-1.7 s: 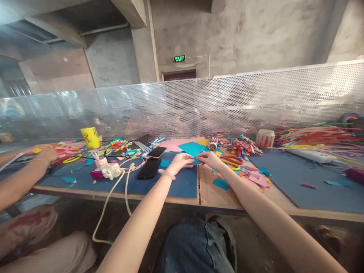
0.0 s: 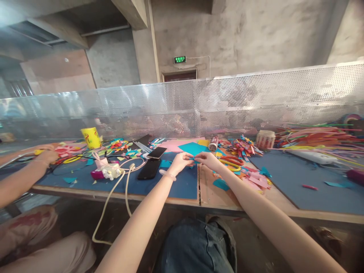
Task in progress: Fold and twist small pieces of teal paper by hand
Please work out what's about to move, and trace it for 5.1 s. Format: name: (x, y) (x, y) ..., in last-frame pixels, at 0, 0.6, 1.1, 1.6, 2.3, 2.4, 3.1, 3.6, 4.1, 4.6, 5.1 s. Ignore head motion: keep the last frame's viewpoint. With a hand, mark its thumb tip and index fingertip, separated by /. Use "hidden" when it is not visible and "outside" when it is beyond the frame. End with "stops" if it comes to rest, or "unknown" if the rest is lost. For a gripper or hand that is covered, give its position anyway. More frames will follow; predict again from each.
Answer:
left hand: (195, 161)/(193, 157) (197, 162)/(193, 158) (196, 161)/(195, 160) (195, 159)/(193, 161) (194, 157)/(195, 155) (194, 157)/(195, 155) (194, 156)/(195, 157) (191, 153)/(194, 156) (190, 152)/(195, 155) (190, 151)/(192, 157) (194, 154)/(195, 155)

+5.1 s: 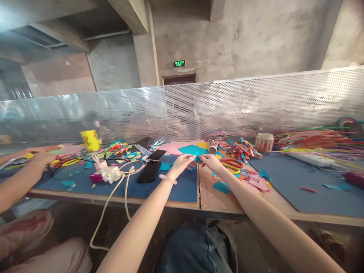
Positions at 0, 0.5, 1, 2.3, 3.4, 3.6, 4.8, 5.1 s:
small teal paper piece: (197, 158) (195, 160) (194, 160) (189, 155) (190, 156) (190, 156) (194, 155) (194, 155)
right hand: (198, 156)/(199, 163) (197, 157)/(196, 158) (197, 159)/(196, 160) (194, 161)/(190, 156) (195, 160)/(195, 164) (195, 160)/(195, 165) (197, 156)/(196, 159) (197, 156)/(197, 158)

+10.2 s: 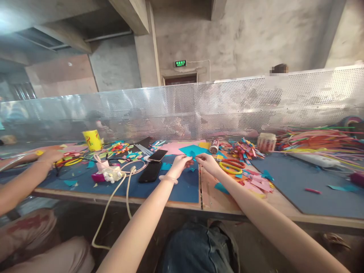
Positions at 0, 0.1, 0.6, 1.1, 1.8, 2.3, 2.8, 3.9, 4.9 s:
right hand: (197, 158)/(195, 159) (197, 159)/(195, 160) (198, 160)/(196, 163) (198, 161)/(196, 164) (198, 163)/(198, 166) (200, 161)/(199, 163) (198, 157)/(200, 161) (199, 159)/(197, 160) (198, 159)/(198, 157)

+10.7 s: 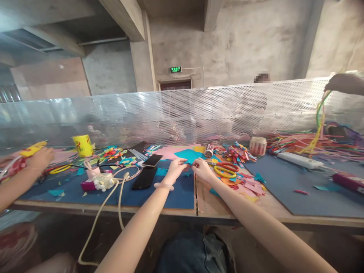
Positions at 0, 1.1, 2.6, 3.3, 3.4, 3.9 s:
left hand: (190, 164)/(188, 160) (190, 164)/(188, 161) (192, 165)/(191, 165) stops
right hand: (194, 167)/(194, 169) (190, 163)/(190, 163) (191, 163)/(191, 163) (191, 163)/(191, 164) (192, 163)/(192, 164) (195, 158)/(192, 162)

